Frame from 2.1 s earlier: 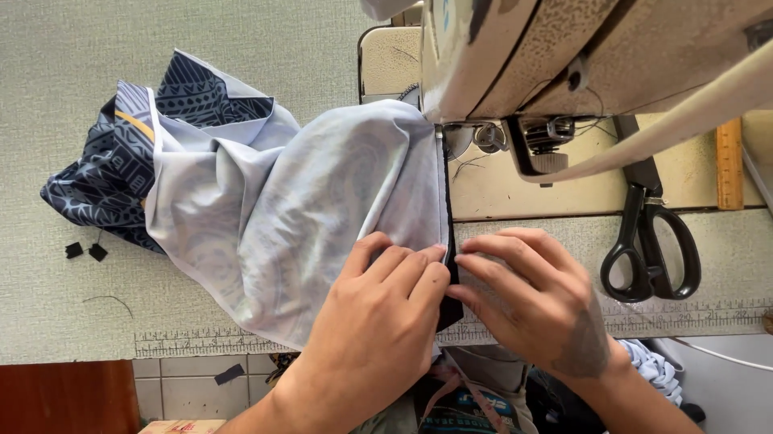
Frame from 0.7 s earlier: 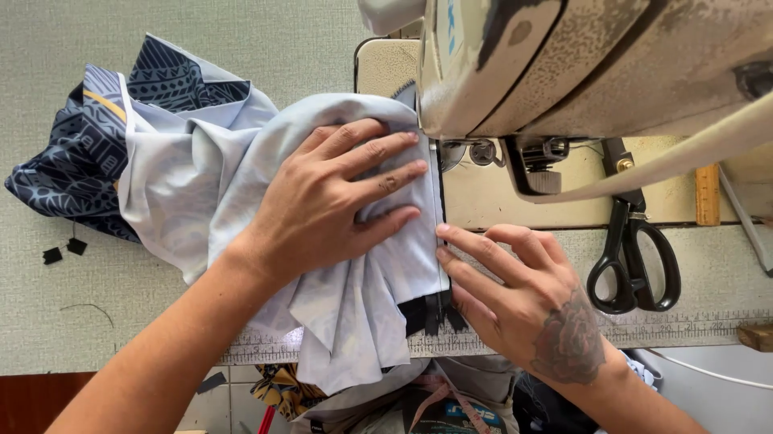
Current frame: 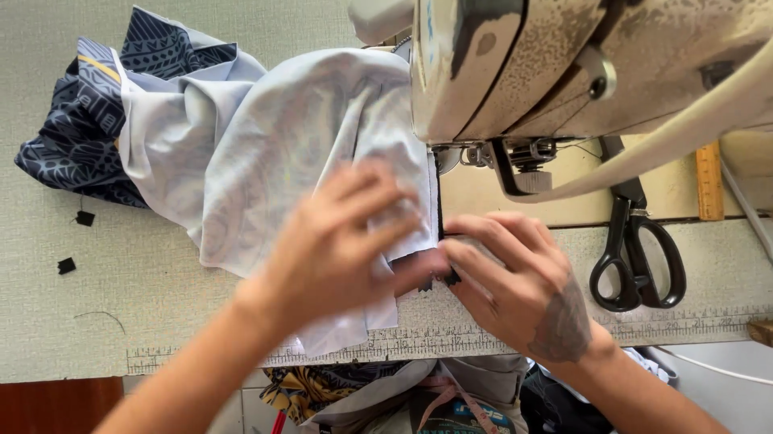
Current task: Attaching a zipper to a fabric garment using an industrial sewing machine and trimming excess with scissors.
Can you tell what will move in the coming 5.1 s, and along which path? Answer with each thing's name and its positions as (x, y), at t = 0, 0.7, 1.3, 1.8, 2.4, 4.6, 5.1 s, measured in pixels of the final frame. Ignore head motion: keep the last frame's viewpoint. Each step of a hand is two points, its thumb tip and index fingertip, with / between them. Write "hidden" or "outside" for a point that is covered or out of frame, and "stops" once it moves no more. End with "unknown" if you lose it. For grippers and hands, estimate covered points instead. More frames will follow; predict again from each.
pale blue and navy patterned garment with black zipper: (260, 163) (263, 162) (265, 162) (253, 150) (235, 88) (218, 54) (74, 42)
left hand: (439, 236)/(423, 205) (431, 263)/(434, 260) (434, 255)/(441, 235) (408, 241)/(426, 211) (405, 175)/(423, 153) (399, 144)/(414, 121) (259, 61)/outside
right hand: (457, 262)/(445, 246) (458, 283)/(447, 273) (461, 286)/(454, 283) (445, 285)/(450, 280) (437, 237)/(439, 218) unknown

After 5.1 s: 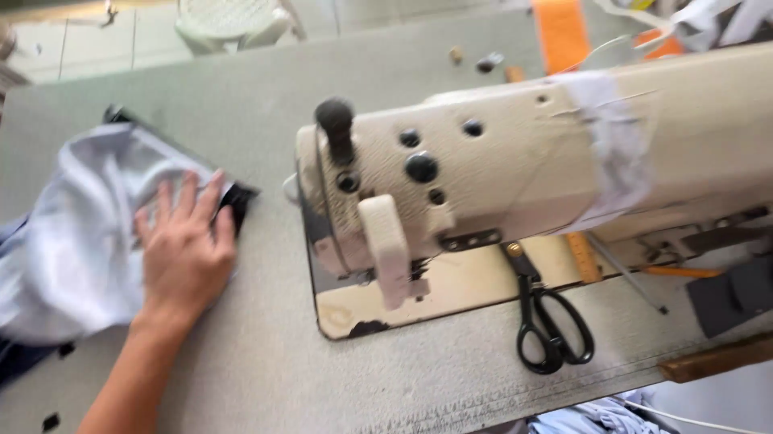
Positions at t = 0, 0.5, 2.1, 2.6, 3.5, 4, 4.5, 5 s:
pale blue and navy patterned garment with black zipper: (91, 229) (127, 330) (98, 372) (117, 386) (141, 378) (209, 377) (214, 376) (202, 383)
large black tailor's scissors: (535, 295) (535, 295) hidden (498, 365) (533, 321) stops
left hand: (228, 215)/(220, 175) (290, 389)/(302, 346) (283, 418)/outside outside outside outside outside outside

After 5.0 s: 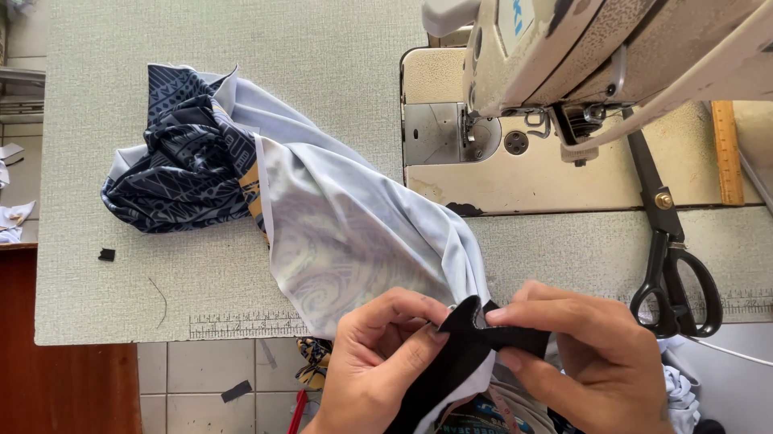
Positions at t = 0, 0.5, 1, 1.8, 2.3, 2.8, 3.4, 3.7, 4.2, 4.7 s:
pale blue and navy patterned garment with black zipper: (320, 217) (312, 215) (309, 215) (314, 220) (319, 221) (318, 219) (316, 215) (319, 215) (338, 221) (335, 219)
left hand: (441, 329)/(447, 321) (453, 346)/(460, 345) (443, 381)/(452, 378) (461, 366)/(456, 341) (469, 375)/(456, 350) (455, 347)/(454, 346) (453, 349)/(450, 350) (453, 354)/(450, 344) (460, 361)/(461, 353) (463, 363)/(464, 355)
right hand: (497, 354)/(492, 316) (483, 356)/(496, 347) (496, 380)/(521, 382) (471, 391)/(491, 368) (485, 376)/(484, 357) (468, 370)/(477, 361) (471, 367)/(487, 349) (459, 379)/(484, 344) (492, 388)/(495, 350) (495, 383)/(505, 388)

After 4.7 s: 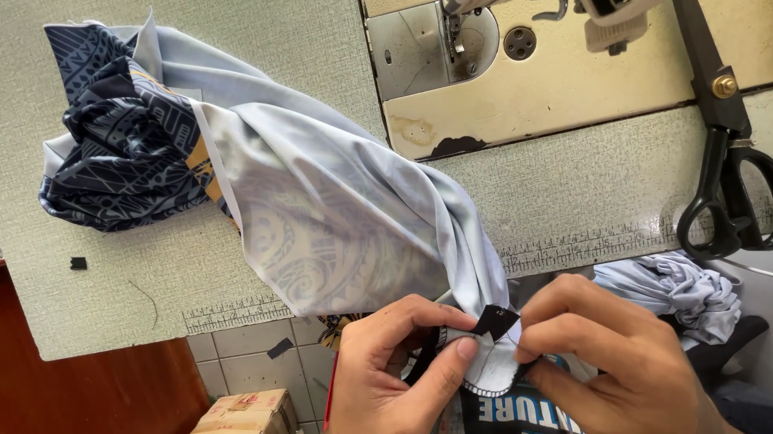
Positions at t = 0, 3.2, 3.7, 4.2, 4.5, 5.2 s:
pale blue and navy patterned garment with black zipper: (296, 193) (259, 198) (264, 199) (257, 197) (264, 200) (272, 192)
large black tailor's scissors: (725, 130) (625, 371) (646, 370) (663, 369) (693, 199) (702, 129)
left hand: (473, 341)/(474, 330) (415, 347)/(450, 293) (378, 347)/(456, 305) (415, 339)/(440, 284) (421, 316)/(427, 300) (447, 315)/(435, 309)
right hand: (515, 353)/(527, 360) (739, 364)/outside unknown

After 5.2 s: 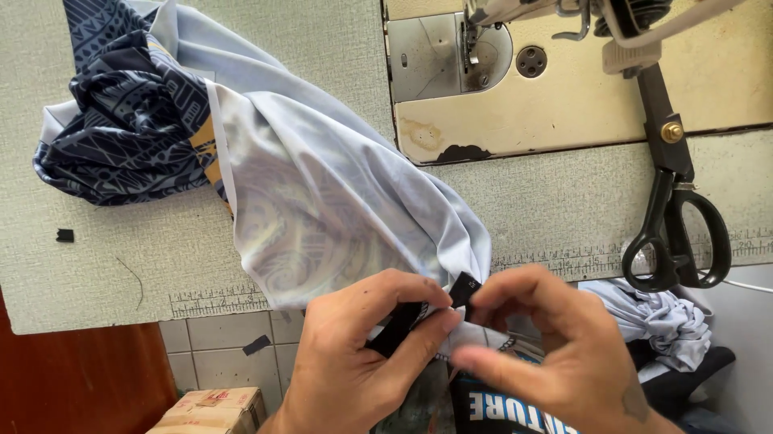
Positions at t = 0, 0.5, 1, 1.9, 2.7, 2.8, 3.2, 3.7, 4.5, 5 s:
pale blue and navy patterned garment with black zipper: (290, 181) (291, 180) (300, 180) (281, 146) (282, 162) (280, 164) (285, 162) (282, 160) (271, 151) (257, 140)
left hand: (456, 318)/(444, 311) (465, 346)/(444, 335) (470, 334)/(463, 322) (480, 129)/(477, 104) (509, 250)/(482, 212) (477, 243)/(483, 218) (570, 231)/(541, 225) (533, 260)/(516, 267) (491, 127)/(489, 125) (480, 124)/(477, 117)
right hand: (464, 368)/(484, 308) (471, 358)/(473, 325) (472, 344)/(477, 334) (600, 137)/(606, 109) (539, 137)/(484, 123) (541, 136)/(484, 124) (547, 139)/(486, 131) (534, 139)/(485, 133) (533, 142)/(488, 126) (539, 138)/(498, 133)

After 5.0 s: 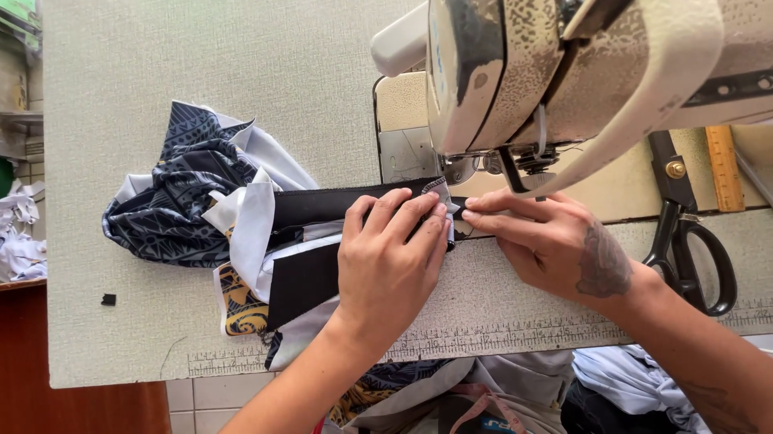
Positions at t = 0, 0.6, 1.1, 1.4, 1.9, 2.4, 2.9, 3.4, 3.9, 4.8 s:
pale blue and navy patterned garment with black zipper: (272, 229) (266, 232) (258, 230) (259, 227) (261, 225) (254, 219) (257, 202) (258, 194) (255, 182) (257, 180)
left hand: (448, 217)/(445, 210) (443, 222)/(445, 211) (438, 223)/(443, 211) (438, 221)/(441, 209) (443, 219)/(444, 208) (434, 211)/(435, 199) (440, 201)/(439, 190) (439, 196)/(438, 185) (441, 183)/(436, 172) (438, 173)/(434, 161)
right hand: (500, 226)/(466, 221) (488, 193)/(486, 183) (455, 181)/(453, 182) (490, 151)/(528, 142) (507, 165)/(484, 150) (503, 173)/(481, 159) (483, 213)/(462, 202) (488, 209)/(459, 187) (489, 207)/(459, 169) (480, 205)/(465, 170)

